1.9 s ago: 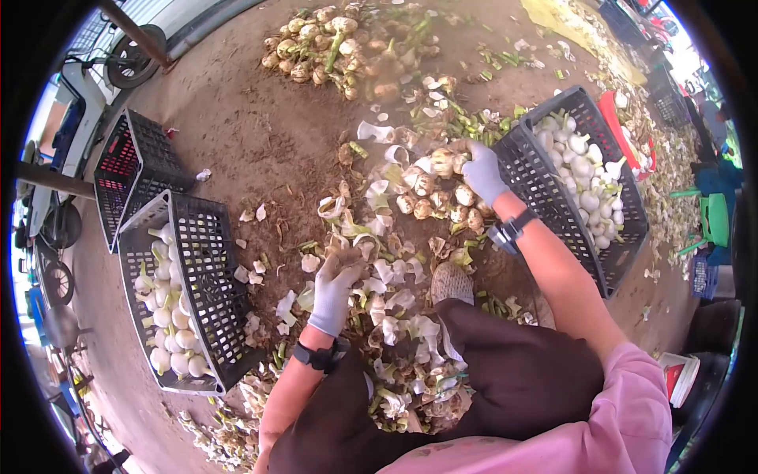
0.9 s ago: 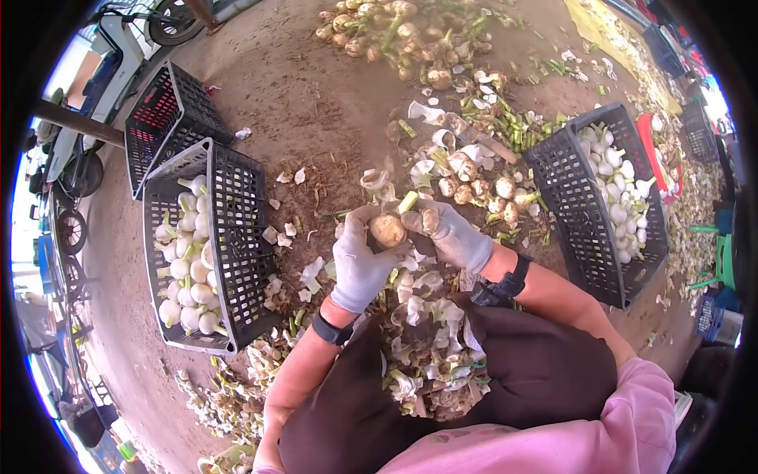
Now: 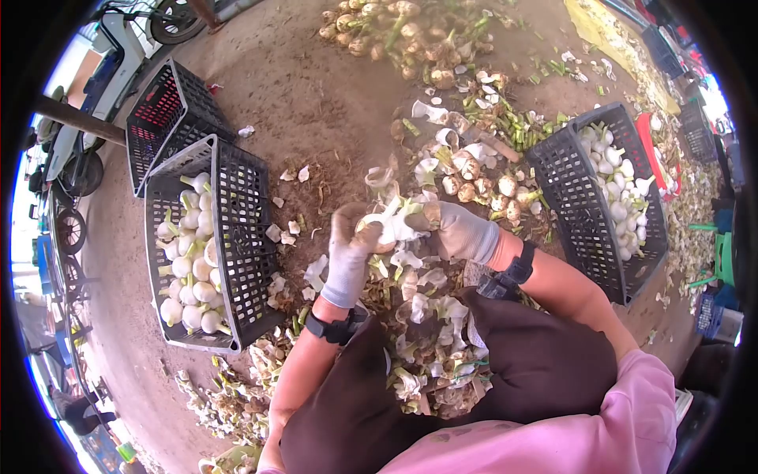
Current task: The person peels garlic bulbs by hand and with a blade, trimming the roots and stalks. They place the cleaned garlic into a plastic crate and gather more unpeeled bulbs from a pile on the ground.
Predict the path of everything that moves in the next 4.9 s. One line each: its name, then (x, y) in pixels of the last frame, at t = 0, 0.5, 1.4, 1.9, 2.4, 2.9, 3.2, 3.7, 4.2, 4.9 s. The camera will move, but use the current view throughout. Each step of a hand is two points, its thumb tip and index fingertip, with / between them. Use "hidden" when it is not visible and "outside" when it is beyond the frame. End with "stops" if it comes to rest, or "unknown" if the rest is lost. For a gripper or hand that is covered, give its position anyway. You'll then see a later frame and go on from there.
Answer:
large garlic bulb with short stalk: (378, 230) (370, 244) (364, 220) (393, 218) (623, 156) hidden hidden hidden hidden hidden
garlic bulb with green stalk: (525, 196) (525, 196) (525, 196) (525, 196) (525, 196) (486, 189) (413, 219) (393, 228) (389, 232) (366, 222)
left hand: (379, 227)/(369, 210) (351, 261)/(374, 209) (337, 219)/(360, 200) (371, 218)/(383, 196) (423, 221)/(424, 205) (445, 243)/(426, 192) (431, 235)/(402, 202) (405, 237)/(392, 216) (375, 220)/(358, 200) (344, 242)/(337, 234)
right hand: (408, 224)/(395, 226) (419, 236)/(405, 224) (421, 232)/(414, 179) (458, 202)/(456, 177) (578, 184)/(578, 137) (513, 193)/(506, 185) (443, 203)/(421, 203) (420, 231)/(410, 223) (411, 231)/(399, 224) (494, 175)/(490, 173)

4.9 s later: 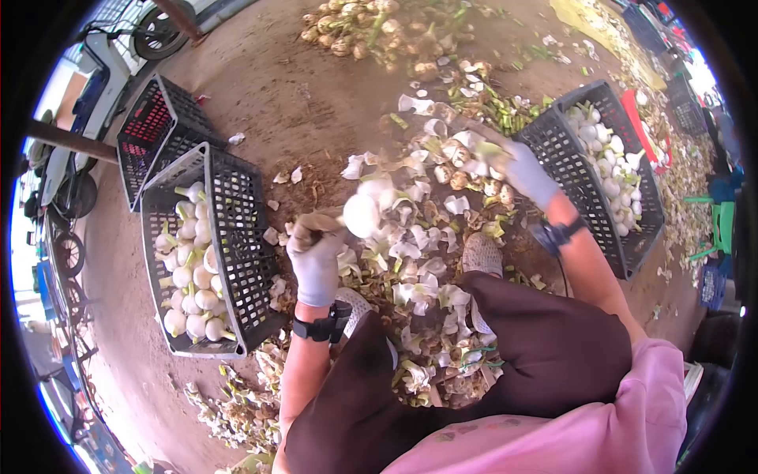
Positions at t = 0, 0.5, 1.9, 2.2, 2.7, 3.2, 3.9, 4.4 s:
garlic bulb with thick green stalk: (499, 169) (499, 169) (385, 221) (386, 229) (384, 214) (380, 215) (384, 205) (631, 125)
left hand: (340, 236)/(333, 227) (347, 234)/(354, 215) (399, 232)/(379, 199) (397, 236)/(380, 211) (379, 213)/(389, 195) (376, 225)/(367, 196) (370, 223)/(361, 211) (398, 210)/(389, 194)
right hand: (483, 159)/(479, 158) (409, 217)/(389, 173) (401, 208)/(389, 209) (399, 215)/(393, 217) (404, 216)/(396, 201) (405, 210)/(397, 214) (436, 276)/(403, 239) (571, 168)/(544, 116)

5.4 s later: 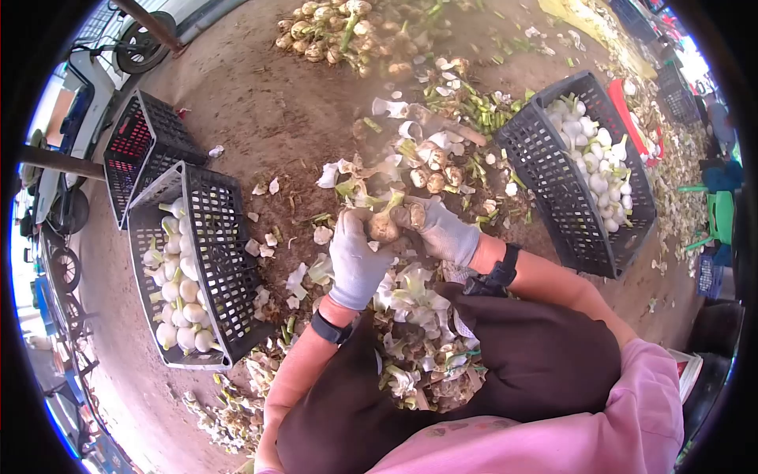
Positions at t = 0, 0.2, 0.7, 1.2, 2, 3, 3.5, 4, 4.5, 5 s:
garlic bulb with slim green stalk: (381, 226) (376, 233) (371, 228) (381, 220) (365, 222) hidden hidden hidden hidden hidden
small garlic bulb with green stalk: hidden hidden hidden hidden hidden (391, 212) (363, 230) (370, 233) (368, 228) (355, 230)
left hand: (401, 241)/(369, 216) (394, 245)/(364, 222) (365, 222)/(390, 221) (369, 239)/(365, 231) (356, 239)/(345, 230) (382, 254)/(369, 218) (372, 245)/(353, 219) (387, 241)/(362, 222) (376, 237)/(384, 237) (350, 242)/(363, 231)
right hand: (397, 207)/(383, 218) (392, 228)/(385, 230) (390, 227)/(382, 212) (412, 196)/(410, 190) (439, 203)/(435, 171) (410, 208)/(398, 198) (377, 214)/(358, 218) (390, 224)/(375, 217) (386, 226)/(380, 207) (397, 212)/(377, 200)

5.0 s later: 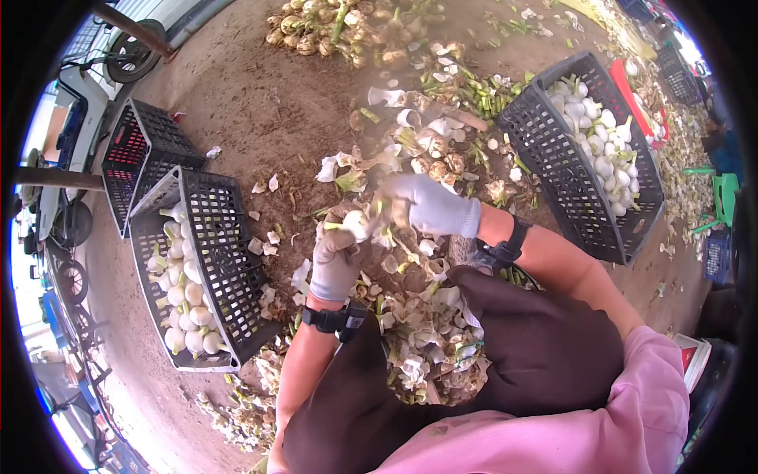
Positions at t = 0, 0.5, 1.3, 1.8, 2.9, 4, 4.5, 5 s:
small garlic bulb with green stalk: (355, 225) (357, 206) (345, 226) (352, 223) (359, 217) (392, 222) hidden hidden
garlic bulb with pale stalk: (438, 147) (438, 147) (438, 147) (438, 147) (438, 147) (438, 147) (418, 160) (392, 178)
left hand: (350, 237)/(363, 226) (347, 224)/(342, 206) (347, 226)/(352, 211) (342, 221)/(352, 212) (348, 221)/(345, 197) (393, 250)/(383, 212) (403, 253)/(399, 229) (386, 213)/(347, 171)
right hand: (398, 204)/(376, 192) (376, 199)/(367, 198) (357, 255)/(353, 208) (363, 218)/(356, 207) (388, 206)/(384, 192) (407, 239)/(388, 186) (477, 138)/(459, 132) (413, 155)/(388, 171)

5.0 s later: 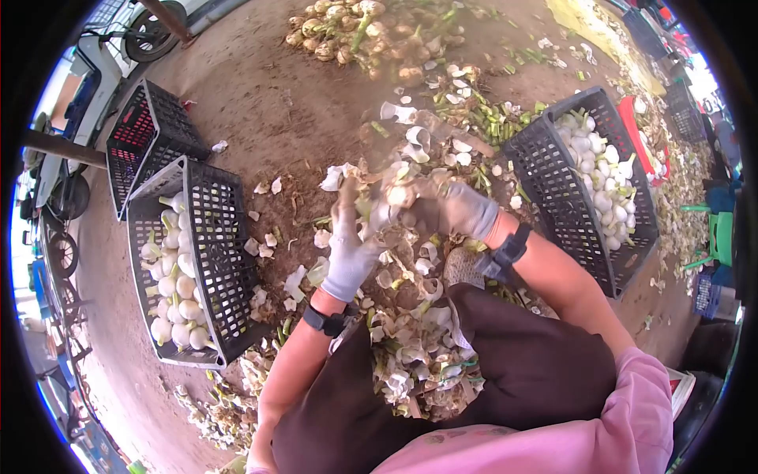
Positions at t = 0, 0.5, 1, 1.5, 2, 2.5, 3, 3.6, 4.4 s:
garlic bulb with pale stalk: (399, 196) (363, 231) (366, 235) (363, 239) (359, 239) (361, 221) (330, 230) (356, 235) (350, 239)
left hand: (389, 230)/(356, 184) (368, 246)/(352, 221) (366, 256)/(355, 229) (376, 256)/(353, 232) (352, 249)/(365, 230) (357, 239)/(358, 220) (354, 243)/(333, 215) (356, 259)/(340, 223) (344, 261)/(357, 222)
right hand: (422, 176)/(396, 189) (379, 229)/(360, 219) (383, 233)/(372, 234) (392, 229)/(378, 222) (384, 236)/(375, 223) (385, 233)/(371, 236) (392, 221)/(387, 204) (368, 239)/(363, 224) (382, 220)/(369, 204)

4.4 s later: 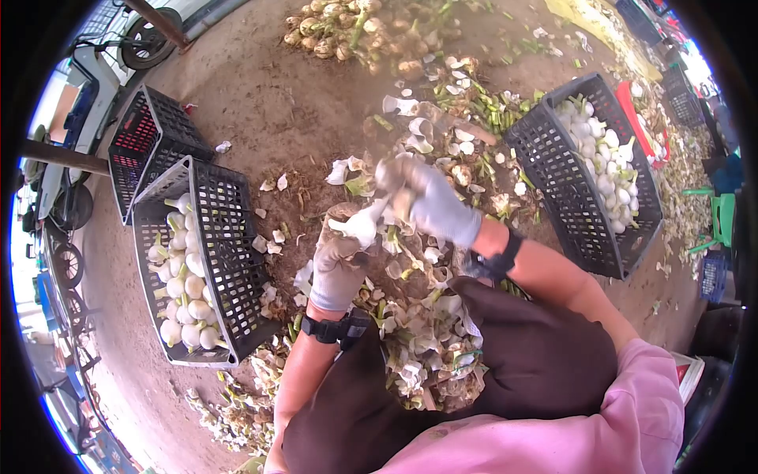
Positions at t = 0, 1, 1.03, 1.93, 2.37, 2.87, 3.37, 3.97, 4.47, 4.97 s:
garlic bulb with pale stalk: (360, 228) (357, 216) (357, 214) (380, 225) (378, 229) (375, 231) (417, 237) hidden hidden hidden
garlic bulb with long stalk: hidden hidden hidden (431, 176) (431, 176) (431, 176) (431, 176) (431, 176) (417, 182) (362, 215)
left hand: (356, 248)/(366, 210) (336, 219)/(344, 189) (341, 220)/(344, 189) (392, 243)/(381, 205) (397, 256)/(386, 217) (389, 244)/(368, 216) (422, 246)/(416, 213) (413, 252)/(409, 234) (393, 238)/(384, 220) (375, 235)/(354, 205)
right hand: (391, 207)/(378, 192) (443, 162)/(421, 156) (435, 175)/(413, 163) (400, 229)/(389, 214) (394, 226)/(389, 212) (402, 254)/(399, 200) (433, 207)/(426, 204) (540, 125)/(547, 115) (426, 208)/(415, 185) (383, 201)/(362, 211)

